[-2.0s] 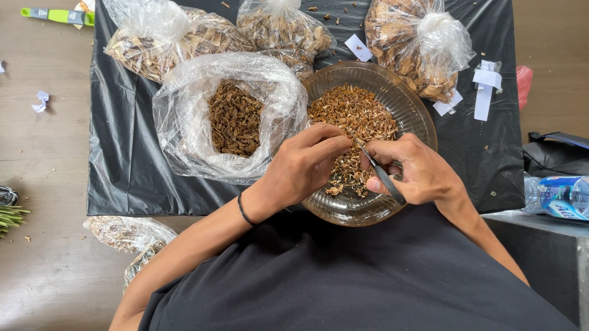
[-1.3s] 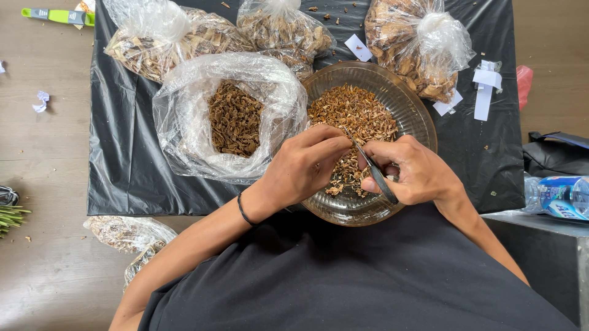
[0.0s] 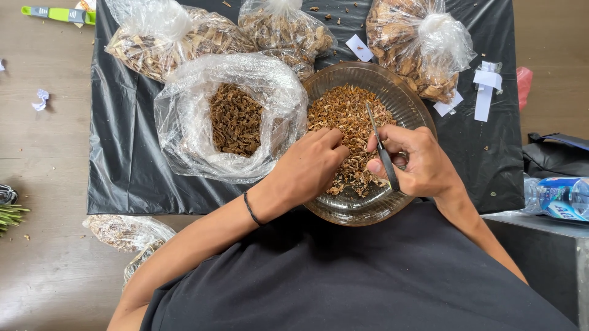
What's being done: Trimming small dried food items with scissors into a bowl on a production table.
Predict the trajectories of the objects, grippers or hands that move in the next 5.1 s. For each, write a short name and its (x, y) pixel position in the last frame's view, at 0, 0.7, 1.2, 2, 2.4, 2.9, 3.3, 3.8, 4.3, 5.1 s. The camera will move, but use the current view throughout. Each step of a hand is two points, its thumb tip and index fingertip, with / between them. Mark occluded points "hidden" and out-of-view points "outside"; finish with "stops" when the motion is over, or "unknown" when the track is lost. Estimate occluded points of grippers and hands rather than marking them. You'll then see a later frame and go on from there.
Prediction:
black-handled scissors: (383, 154) (378, 169) (374, 169) (374, 170) (374, 170) (375, 171) (377, 169) (375, 171) stops
left hand: (332, 157)/(338, 158) (341, 134)/(345, 140) (342, 133)/(346, 136) (342, 141)/(353, 141) (338, 141)/(351, 145) (335, 142)/(349, 148) (340, 140)/(349, 143) (344, 137)/(345, 146) (343, 137)/(347, 145) (341, 139)/(346, 151)
right hand: (370, 164)/(374, 155) (363, 180)/(364, 171) (360, 183)/(364, 172) (360, 184)/(366, 177) (361, 183)/(365, 175) (362, 184)/(364, 176) (363, 181)/(366, 173) (359, 187)/(369, 176) stops

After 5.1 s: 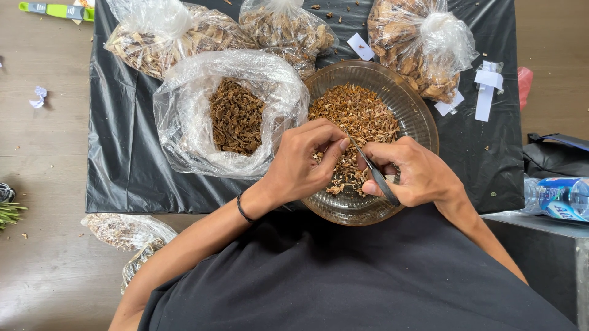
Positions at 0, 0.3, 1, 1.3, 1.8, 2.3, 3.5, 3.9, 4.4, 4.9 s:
black-handled scissors: (374, 170) (373, 171) (370, 168) (371, 167) (384, 158) (393, 143) stops
left hand: (343, 138)/(348, 151) (344, 139)/(346, 152) (344, 140)/(349, 152) (343, 139)/(350, 151) (348, 152)/(352, 150) (250, 109)/(251, 99) (236, 98)/(244, 94) (241, 135)/(249, 122) (244, 128)/(252, 133) (243, 125)/(243, 122)
right hand: (361, 187)/(370, 176) (359, 188)/(370, 177) (359, 185)/(364, 175) (364, 182)/(366, 173) (370, 172)/(372, 159) (380, 152)/(383, 140) (375, 154)/(379, 144) (373, 155)/(384, 152) (374, 156)/(378, 143) (373, 157)/(377, 144)

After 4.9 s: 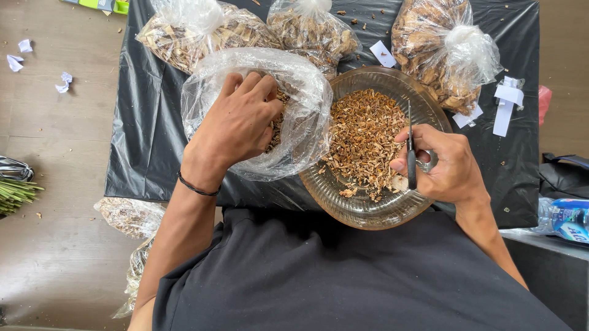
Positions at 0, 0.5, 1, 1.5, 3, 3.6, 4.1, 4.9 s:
black-handled scissors: (411, 152) (412, 152) (411, 152) (409, 163) (399, 174) (395, 169) (398, 173) (396, 174)
left hand: (267, 121)/(267, 118) (261, 114)/(264, 118) (270, 104)/(257, 122) (320, 118)/(328, 108) (370, 151)/(379, 154) stops
right hand: (392, 162)/(398, 149) (394, 161)/(399, 148) (392, 161)/(398, 148) (390, 172)/(395, 156) (384, 188)/(387, 180) stops

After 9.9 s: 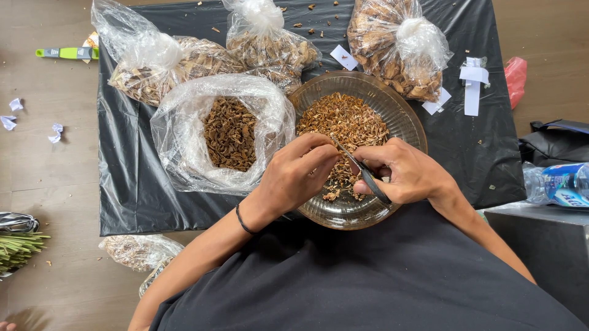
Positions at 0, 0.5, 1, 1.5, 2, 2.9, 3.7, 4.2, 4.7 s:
right hand: (357, 187)/(355, 178) (357, 186)/(355, 177) (355, 185)/(354, 177) (355, 186)/(353, 179) (356, 184)/(355, 177) (358, 188)/(358, 180) (356, 189)/(367, 185) (355, 190)/(359, 182) (356, 179)/(359, 173)

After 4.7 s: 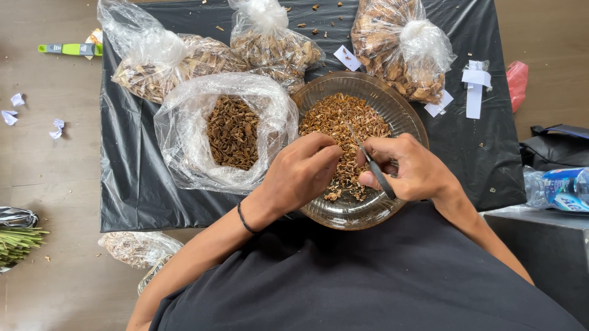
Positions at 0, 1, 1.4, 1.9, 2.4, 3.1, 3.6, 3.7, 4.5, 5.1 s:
black-handled scissors: (373, 165) (377, 150) (377, 151) (372, 173) (370, 177) (364, 169) (361, 166) (360, 165) (366, 165) (364, 168)
small brown dried piece: hidden hidden hidden (320, 141) (344, 146) stops
left hand: (332, 152)/(341, 156) (242, 133)/(247, 127) (253, 127)/(257, 118) (321, 146)/(318, 138) (339, 151)/(342, 154) (336, 153)/(342, 164) (334, 152)/(344, 159) (336, 155)/(344, 163) (338, 151)/(338, 157) (339, 151)/(339, 159)
right hand: (359, 179)/(362, 173) (364, 163)/(366, 151) (366, 164)/(366, 152) (358, 190)/(354, 175) (361, 191)/(359, 181) (354, 182)/(356, 171) (353, 178)/(355, 167) (353, 179)/(354, 168) (355, 178)/(360, 173) (357, 179)/(361, 175)

